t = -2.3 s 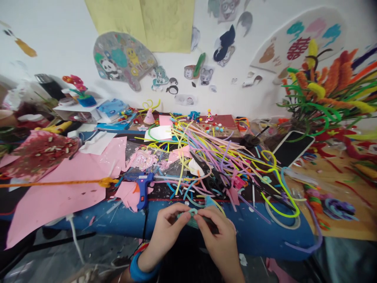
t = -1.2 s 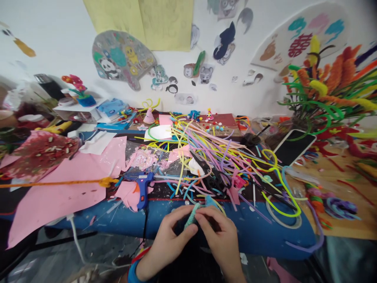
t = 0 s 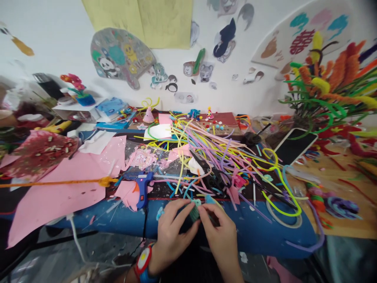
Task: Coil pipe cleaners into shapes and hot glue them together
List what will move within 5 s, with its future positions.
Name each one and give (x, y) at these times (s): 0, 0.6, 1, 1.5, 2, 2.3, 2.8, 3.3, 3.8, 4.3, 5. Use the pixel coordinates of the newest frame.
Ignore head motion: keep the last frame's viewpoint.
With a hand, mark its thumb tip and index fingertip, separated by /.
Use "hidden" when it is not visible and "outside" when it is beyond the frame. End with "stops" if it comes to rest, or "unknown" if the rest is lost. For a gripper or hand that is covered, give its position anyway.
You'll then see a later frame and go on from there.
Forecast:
mint green coiled pipe cleaner cone: (194, 211) (193, 216) (192, 219) (194, 215) (192, 212) (193, 215) (191, 223) (193, 213) (189, 220) (190, 222) (191, 212)
left hand: (192, 218)/(196, 205) (187, 213)/(192, 215) (189, 211)/(190, 216) (195, 227)/(194, 205) (184, 214)/(192, 207) (186, 214)/(192, 212) (190, 212)/(192, 217) (194, 222)/(194, 210) (189, 218)/(190, 215) (192, 213)/(192, 214) (187, 219)/(193, 207)
right hand: (200, 208)/(198, 212) (199, 213)/(196, 210) (197, 212)/(193, 216) (200, 207)/(196, 212) (195, 220)/(188, 218) (200, 211)/(194, 210) (197, 214)/(192, 214) (200, 210)/(195, 211) (197, 216)/(197, 220) (197, 214)/(193, 217) (192, 216)/(192, 215)

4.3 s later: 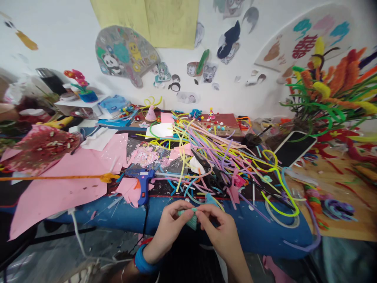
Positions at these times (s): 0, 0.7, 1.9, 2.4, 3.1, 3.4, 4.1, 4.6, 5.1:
mint green coiled pipe cleaner cone: (191, 219) (192, 209) (189, 211) (186, 219) (184, 217) (186, 204) (194, 189) (190, 188) (194, 200)
black scissors: (213, 176) (213, 176) (213, 176) (213, 176) (213, 176) (212, 177) (254, 163) (232, 214) (216, 213)
left hand: (193, 210)/(193, 211) (188, 216)/(194, 204) (185, 214)/(191, 207) (189, 211)/(190, 209) (183, 206)/(185, 207) (185, 197)/(186, 198) (199, 178)/(199, 181) (187, 180)/(187, 180) (187, 197)/(188, 196)
right hand: (198, 211)/(194, 214) (193, 213)/(193, 212) (192, 214)/(190, 220) (198, 210)/(195, 214) (213, 198)/(208, 193) (222, 184)/(224, 176) (270, 167)/(263, 168) (234, 234)/(235, 212) (224, 217)/(225, 219)

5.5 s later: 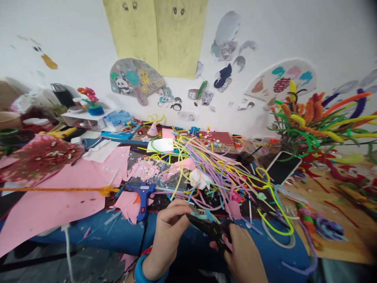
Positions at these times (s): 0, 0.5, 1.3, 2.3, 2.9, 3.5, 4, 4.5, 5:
mint green coiled pipe cleaner cone: (200, 219) (194, 223) (194, 219) (197, 228) (193, 228) (178, 226) (180, 234) (178, 235) (168, 227)
black scissors: (214, 230) (214, 232) (212, 235) (213, 239) (215, 229) (212, 195) (214, 202) stops
left hand: (192, 215)/(192, 215) (191, 211)/(193, 214) (189, 211)/(191, 219) (196, 218)/(199, 224) (193, 215)/(194, 218) (179, 212)/(179, 212) (180, 223)/(183, 222) (178, 224)/(181, 223) (172, 225)/(174, 215)
right hand: (222, 237)/(225, 240) (226, 244)/(221, 244) (209, 246)/(217, 246) (201, 251)/(219, 251) (209, 244)/(220, 229) (231, 207)/(218, 198) (186, 226)/(183, 229) (184, 222)/(182, 227) (180, 223)/(177, 227)

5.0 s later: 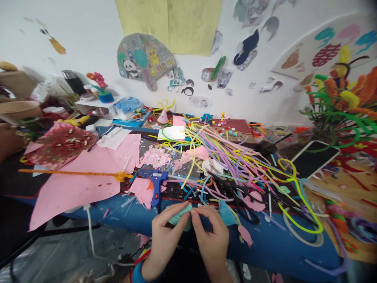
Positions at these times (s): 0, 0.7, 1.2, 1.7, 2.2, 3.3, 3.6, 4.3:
mint green coiled pipe cleaner cone: (183, 215) (180, 212) (169, 213) (140, 202) (140, 202) (133, 207) stops
blue hot glue gun: (157, 182) (157, 182) (157, 182) (155, 179) (159, 178) (175, 212) stops
left hand: (187, 213)/(188, 204) (178, 216)/(182, 205) (171, 212)/(171, 201) (143, 194)/(139, 183) (143, 194)/(140, 183) (139, 200)/(133, 190) stops
right hand: (195, 212)/(193, 216) (186, 213)/(185, 219) (186, 213)/(181, 216) (152, 190)/(162, 190) (158, 191)/(155, 191) (162, 218)/(165, 221) (162, 217)/(164, 218) (161, 216)/(163, 209)

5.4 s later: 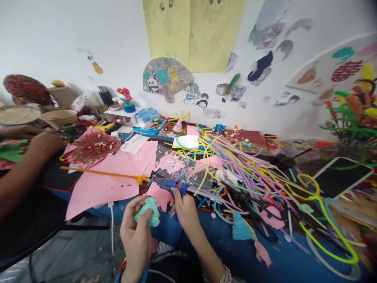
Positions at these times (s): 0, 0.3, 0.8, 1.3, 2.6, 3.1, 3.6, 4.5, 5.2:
mint green coiled pipe cleaner cone: (148, 211) (157, 215) (175, 211) (187, 220) (189, 218) (191, 220) (199, 226) (199, 229) (207, 244)
left hand: (148, 206)/(144, 199) (158, 209)/(154, 201) (175, 208)/(173, 202) (184, 206)/(184, 206) (185, 217)/(187, 211) (185, 217)/(187, 213) (104, 221)/(136, 226) (192, 222)/(197, 223) (202, 233)/(209, 235)
right hand: (174, 187)/(170, 203) (177, 187)/(179, 201) (182, 213)/(179, 209) (192, 213)/(187, 211) (197, 224)/(192, 219) (197, 223)/(193, 221) (204, 215)/(202, 221) (204, 223)/(201, 227) (211, 231)/(208, 237)

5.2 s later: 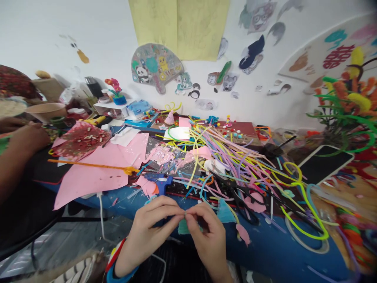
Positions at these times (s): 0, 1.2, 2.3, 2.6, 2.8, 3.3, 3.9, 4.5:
mint green coiled pipe cleaner cone: (184, 225) (219, 239) (211, 242) (210, 237) (209, 235) (209, 231) (205, 240) (204, 240)
left hand: (180, 216)/(186, 217) (189, 203)/(189, 207) (193, 203)/(195, 206) (193, 203)/(198, 201) (206, 223)/(210, 218) (206, 233)/(210, 233) (201, 229)/(208, 219) (188, 203)/(190, 215)
right hand: (189, 214)/(186, 219) (223, 225)/(221, 231) (215, 225)/(211, 231) (215, 222)/(213, 229) (215, 222)/(212, 229) (213, 229)/(211, 234) (209, 230)/(208, 235) (208, 229)/(207, 235)

